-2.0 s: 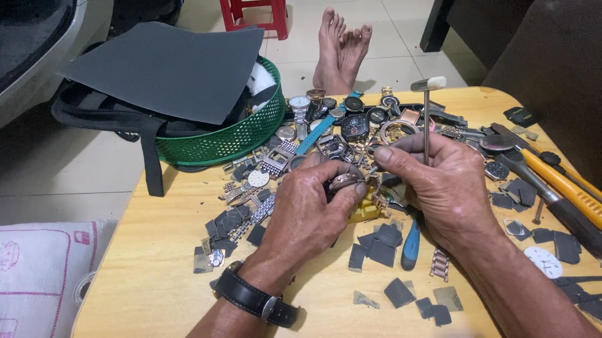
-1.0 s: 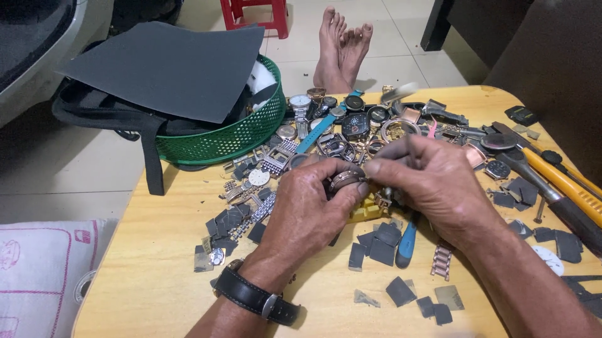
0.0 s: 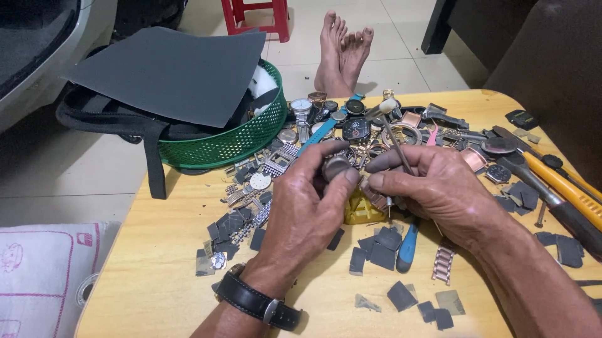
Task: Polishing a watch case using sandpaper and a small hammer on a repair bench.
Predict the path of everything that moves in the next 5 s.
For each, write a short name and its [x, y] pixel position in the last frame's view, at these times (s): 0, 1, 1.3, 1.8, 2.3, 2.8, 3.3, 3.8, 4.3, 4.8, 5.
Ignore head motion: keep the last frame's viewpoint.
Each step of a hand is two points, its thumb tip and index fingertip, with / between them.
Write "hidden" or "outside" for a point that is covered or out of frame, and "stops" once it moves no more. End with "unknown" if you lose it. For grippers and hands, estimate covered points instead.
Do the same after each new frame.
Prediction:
round metal watch case with bracelet: [337, 169] [347, 181] [349, 187] [355, 189] [354, 187] [354, 186] [354, 188] [350, 188] stops
small white-tipped hammer: [402, 158] [438, 152] [448, 148] [431, 148] [432, 147] [430, 147] [429, 150] [413, 127] hidden hidden hidden
thin metal punch: hidden hidden hidden hidden hidden hidden hidden [384, 165] [385, 165] [396, 158] [392, 159]
left hand: [350, 177]/[347, 145] [363, 182]/[353, 170] [370, 185]/[358, 190] [372, 200]/[368, 195] [371, 200]/[369, 193] [372, 198]/[367, 195] [370, 196]/[369, 190] [375, 187]/[375, 187] [376, 188]/[376, 188] [364, 197]/[361, 160] [367, 199]/[358, 157]
right hand: [376, 181]/[371, 170] [411, 150]/[406, 145] [412, 146]/[414, 135] [392, 151]/[400, 145] [392, 152]/[404, 144] [392, 152]/[401, 145] [389, 156]/[398, 148] [410, 142]/[393, 162] [414, 158]/[397, 168] [392, 177]/[387, 181] [386, 179]/[384, 182]

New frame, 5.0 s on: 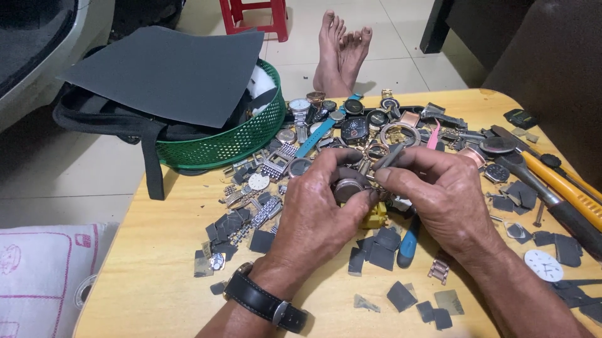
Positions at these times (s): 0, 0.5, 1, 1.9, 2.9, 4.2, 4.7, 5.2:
round metal watch case with bracelet: [348, 187] [348, 188] [348, 190] [352, 193] [344, 185] [341, 180] [302, 158] [312, 157]
small white-tipped hammer: hidden hidden hidden [483, 216] [483, 216] [483, 216] [385, 182] [440, 129]
thin metal punch: [390, 159] [380, 168] [383, 170] [396, 160] [383, 160] [421, 141] hidden hidden
left hand: [366, 199]/[356, 156] [364, 196]/[365, 165] [365, 194]/[364, 184] [359, 201]/[366, 195] [352, 196]/[348, 193] [357, 189]/[353, 185] [318, 161]/[310, 142] [321, 166]/[320, 146]
right hand: [385, 179]/[383, 182] [375, 186]/[376, 186] [376, 183]/[373, 188] [389, 167]/[385, 140] [376, 174]/[373, 147] [419, 143]/[423, 127] [396, 172]/[399, 179] [447, 139]/[446, 137]

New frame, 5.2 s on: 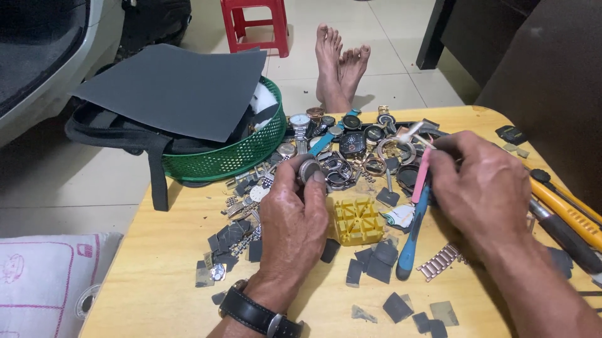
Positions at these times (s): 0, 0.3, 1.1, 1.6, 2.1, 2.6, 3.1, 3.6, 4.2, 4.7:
round metal watch case with bracelet: [309, 171] [315, 175] [308, 168] [326, 172] [284, 168] [295, 171] [292, 160] [288, 152] [323, 161] [353, 176]
small white-tipped hammer: [431, 146] [484, 161] [498, 192] stops
yellow plastic holder block: [358, 221] [358, 221] [375, 178] [374, 180] [373, 182] [459, 154] stops
bunch of dark sandpaper scraps: [377, 262] [377, 262] [377, 262] [377, 262] [377, 262] [377, 262] [376, 220] [369, 212] [360, 200] [360, 200]
blue-handled tool: [412, 239] [412, 239] [412, 239] [412, 239] [412, 239] [412, 239] [412, 239] [419, 196] [390, 245] [391, 240]
left hand: [318, 180]/[317, 161] [326, 177]/[324, 163] [311, 167]/[319, 154] [333, 173]/[327, 156] [283, 156]/[276, 144] [314, 166]/[291, 142] [308, 163]/[290, 141] [301, 166]/[262, 133] [325, 178]/[312, 146] [343, 189]/[346, 158]
right hand: [439, 154]/[438, 152] [484, 164]/[485, 146] [363, 191]/[377, 152] [344, 194]/[338, 172] [357, 210]/[368, 156] [436, 150]/[467, 140] [387, 226]/[387, 216] [333, 216]/[331, 209] [369, 201]/[357, 184] [373, 179]/[364, 167]

